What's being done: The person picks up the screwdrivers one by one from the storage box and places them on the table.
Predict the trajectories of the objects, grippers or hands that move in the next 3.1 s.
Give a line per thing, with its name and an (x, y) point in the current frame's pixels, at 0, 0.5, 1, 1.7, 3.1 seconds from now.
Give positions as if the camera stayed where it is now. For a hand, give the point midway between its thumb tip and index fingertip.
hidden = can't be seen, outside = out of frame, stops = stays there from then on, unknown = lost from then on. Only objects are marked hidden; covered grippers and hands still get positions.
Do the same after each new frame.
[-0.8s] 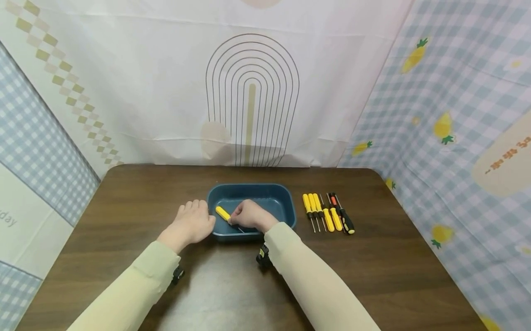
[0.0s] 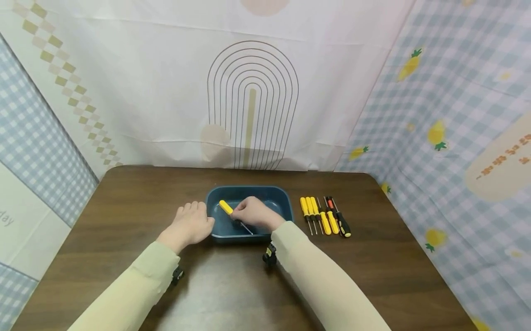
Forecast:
yellow-handled screwdriver: (233, 214) (265, 197) (320, 197) (345, 207) hidden
right hand: (235, 217) (266, 197) (320, 193) (347, 205) unknown

